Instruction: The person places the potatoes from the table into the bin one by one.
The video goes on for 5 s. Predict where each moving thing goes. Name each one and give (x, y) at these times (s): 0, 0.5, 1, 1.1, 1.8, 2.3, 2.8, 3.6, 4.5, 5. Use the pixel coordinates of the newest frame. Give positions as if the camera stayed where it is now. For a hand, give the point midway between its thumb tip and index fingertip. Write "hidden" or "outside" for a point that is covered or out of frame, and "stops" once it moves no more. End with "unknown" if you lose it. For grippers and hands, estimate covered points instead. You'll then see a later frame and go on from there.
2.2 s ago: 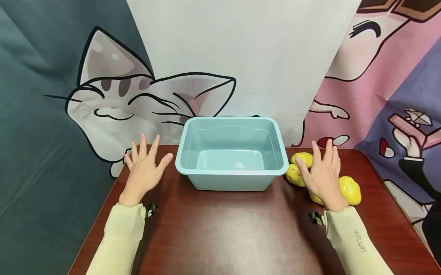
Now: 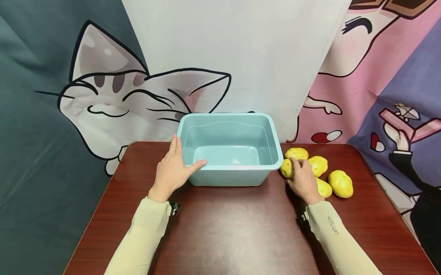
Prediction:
yellow potato: (288, 169) (288, 168) (290, 165) (291, 164) (293, 157) (295, 153) (295, 148) (289, 140) (272, 138) (263, 139)
right hand: (291, 170) (290, 169) (293, 167) (294, 166) (294, 159) (295, 153) (296, 148) (290, 140) (272, 139) (263, 140)

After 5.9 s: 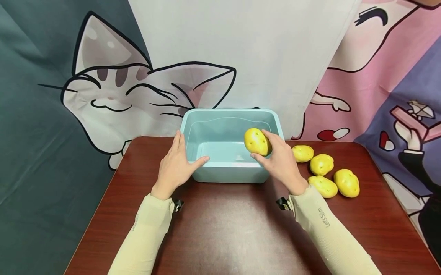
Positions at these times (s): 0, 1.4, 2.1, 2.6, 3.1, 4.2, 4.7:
yellow potato: (256, 142) (220, 158) stops
yellow potato: (323, 186) (323, 186) (323, 186) (323, 186) (323, 186) (323, 186) (313, 186)
right hand: (257, 143) (263, 143) (282, 146) (296, 155) (307, 166) (322, 183) (321, 185)

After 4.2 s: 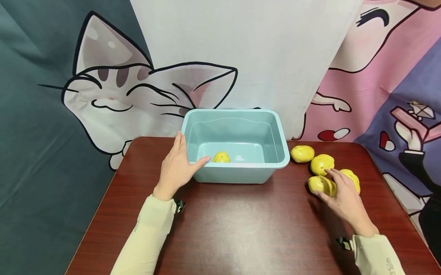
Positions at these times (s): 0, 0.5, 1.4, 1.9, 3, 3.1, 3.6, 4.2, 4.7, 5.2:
yellow potato: (322, 186) (320, 186) (319, 187) (320, 186) (320, 184) (320, 184) (319, 183) (322, 179) (322, 176) (321, 172)

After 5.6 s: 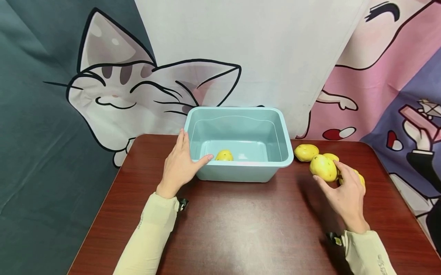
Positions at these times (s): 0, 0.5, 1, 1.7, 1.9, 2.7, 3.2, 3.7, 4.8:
yellow potato: (324, 168) (321, 164) (319, 159) (316, 154) (313, 152) (300, 145) (292, 143) (280, 143) (258, 143)
right hand: (326, 170) (323, 165) (321, 161) (317, 156) (314, 154) (301, 147) (293, 144) (280, 144) (259, 145)

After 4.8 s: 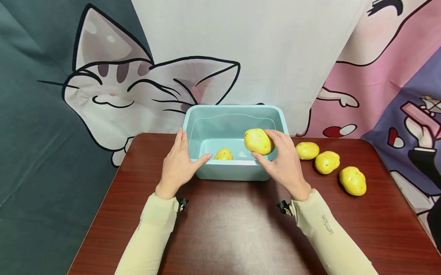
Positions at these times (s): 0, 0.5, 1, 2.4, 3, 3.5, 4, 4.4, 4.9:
yellow potato: (258, 142) (256, 143) (256, 144) (230, 158) stops
right hand: (258, 144) (256, 144) (257, 143) (256, 144) (268, 142) (286, 149) (314, 153) (335, 161) (347, 166)

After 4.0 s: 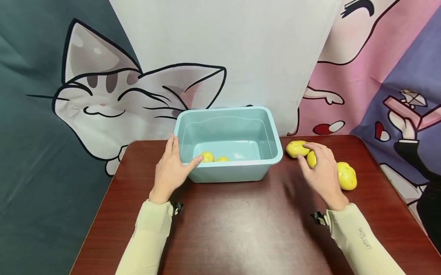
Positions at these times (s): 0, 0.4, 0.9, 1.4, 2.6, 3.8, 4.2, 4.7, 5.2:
yellow potato: (346, 176) (346, 176) (346, 176) (342, 172) (339, 172) (331, 166) (327, 164) (321, 164) (314, 163)
right hand: (302, 151) (323, 157) (335, 162) (339, 167) (340, 171) (333, 164) (328, 162) (323, 162) (315, 160)

